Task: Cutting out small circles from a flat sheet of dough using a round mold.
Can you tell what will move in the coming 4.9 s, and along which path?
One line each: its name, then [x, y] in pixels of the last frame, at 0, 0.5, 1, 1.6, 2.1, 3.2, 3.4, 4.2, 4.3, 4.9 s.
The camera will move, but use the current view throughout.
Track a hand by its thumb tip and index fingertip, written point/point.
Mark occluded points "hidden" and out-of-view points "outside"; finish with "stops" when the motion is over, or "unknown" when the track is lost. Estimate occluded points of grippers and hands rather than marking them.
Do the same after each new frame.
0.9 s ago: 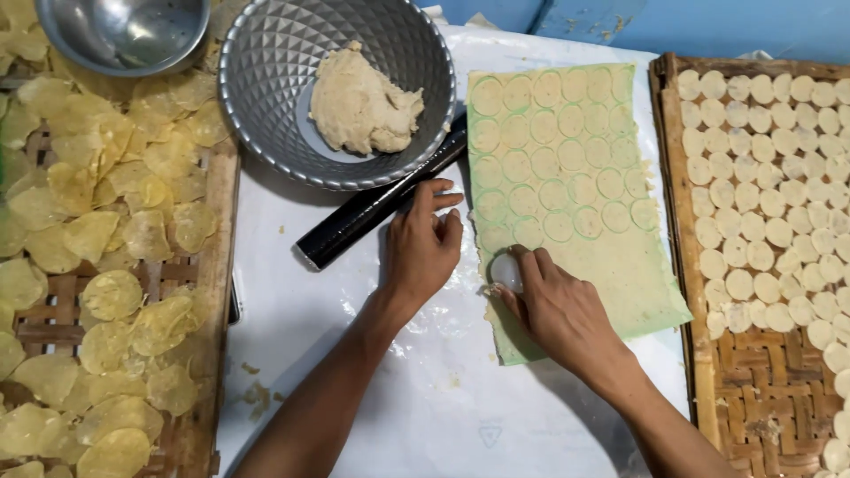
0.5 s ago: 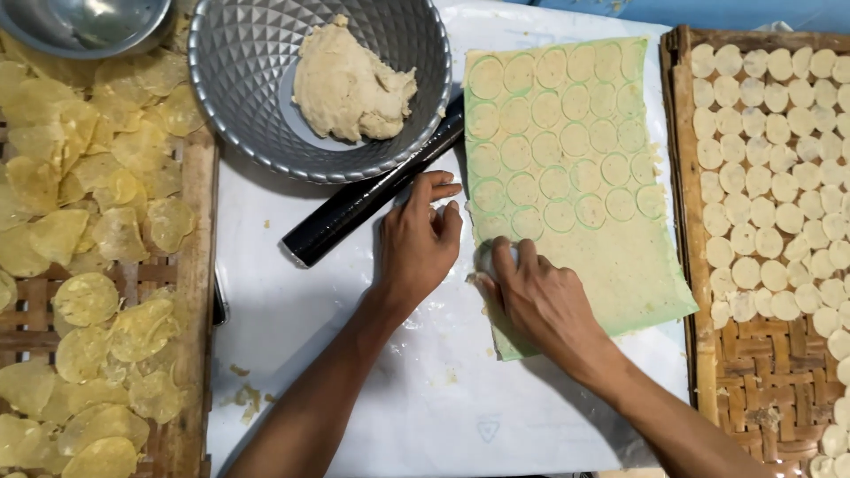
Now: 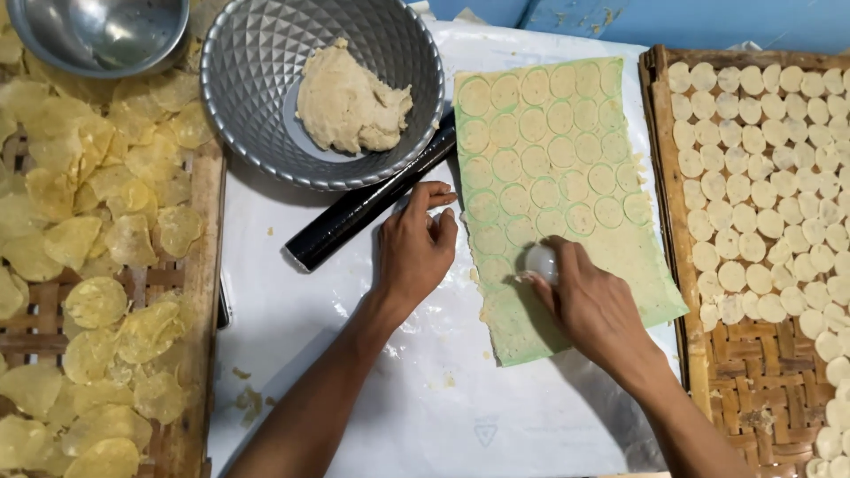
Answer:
small round white plastic mold: [541, 263] [528, 257] [523, 256] [561, 259] [557, 251] [586, 250] [586, 248] [653, 331] [649, 334] [625, 276]
flat dough sheet on green plastic: [558, 207] [558, 207] [558, 207] [558, 207] [558, 207] [558, 207] [558, 207] [562, 215] [564, 217] [546, 220]
left hand: [446, 213]/[447, 194] [447, 213]/[451, 198] [450, 214]/[455, 201] [449, 214]/[456, 202] [449, 214]/[455, 201] [451, 214]/[456, 201] [450, 213]/[455, 200] [466, 206]/[467, 199] [463, 200]/[463, 201] [446, 203]/[447, 201]
right hand: [535, 280]/[548, 250] [516, 273]/[538, 246] [514, 274]/[529, 246] [553, 271]/[567, 245] [548, 266]/[564, 242] [576, 261]/[590, 240] [573, 259]/[590, 239] [644, 338]/[663, 331] [645, 342]/[657, 327] [616, 293]/[634, 262]

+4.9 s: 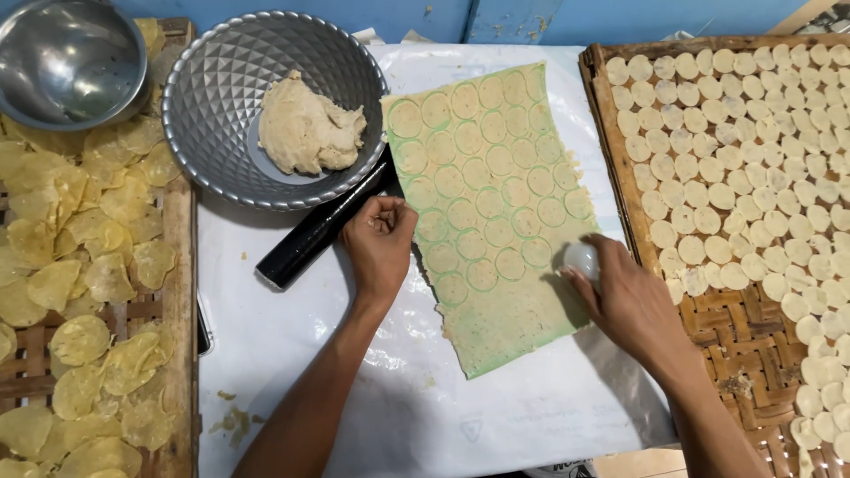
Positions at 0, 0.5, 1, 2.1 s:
small round white plastic mold: [580, 262] [563, 236] [560, 235] [604, 236]
right hand: [573, 278]/[587, 247] [552, 247]/[564, 221] [554, 244]/[562, 226] [600, 247]/[609, 232]

